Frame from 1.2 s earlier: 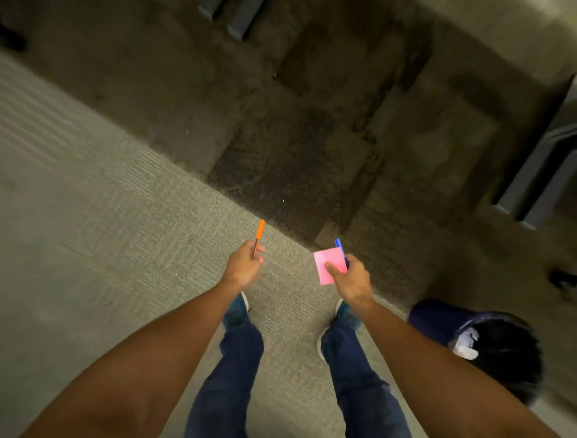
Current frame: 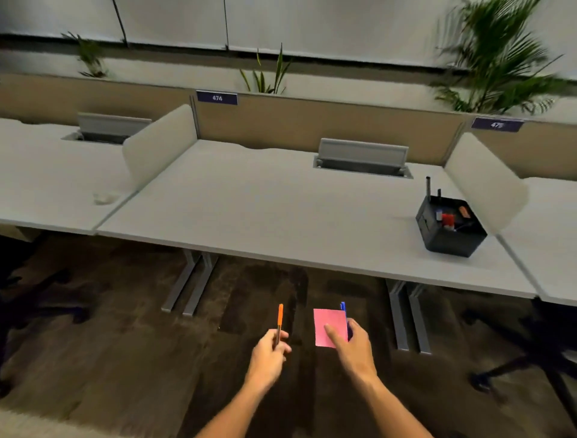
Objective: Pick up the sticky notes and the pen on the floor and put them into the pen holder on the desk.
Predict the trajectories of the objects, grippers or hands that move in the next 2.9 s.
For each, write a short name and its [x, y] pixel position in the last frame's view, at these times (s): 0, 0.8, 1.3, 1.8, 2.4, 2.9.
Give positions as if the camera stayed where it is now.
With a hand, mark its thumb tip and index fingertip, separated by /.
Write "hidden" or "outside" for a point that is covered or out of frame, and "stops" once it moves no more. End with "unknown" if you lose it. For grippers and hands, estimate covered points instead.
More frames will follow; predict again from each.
orange-capped pen: [279, 326] [399, 224] [427, 192] [433, 184] [437, 184] [442, 187]
pink sticky notes: [330, 327] [460, 233] [483, 197] [478, 195] [473, 201] [473, 201]
blue-capped pen: [345, 318] [469, 231] [500, 201] [486, 196] [479, 188] [459, 186]
left hand: [280, 349]/[288, 343] [399, 235]/[409, 236] [423, 200]/[431, 201] [431, 190]/[437, 190] [441, 185]/[441, 183] [446, 187]/[444, 187]
right hand: [323, 328]/[330, 323] [451, 239]/[458, 235] [484, 204]/[493, 205] [479, 203]/[483, 203] [477, 185]/[472, 194] [458, 182]/[456, 184]

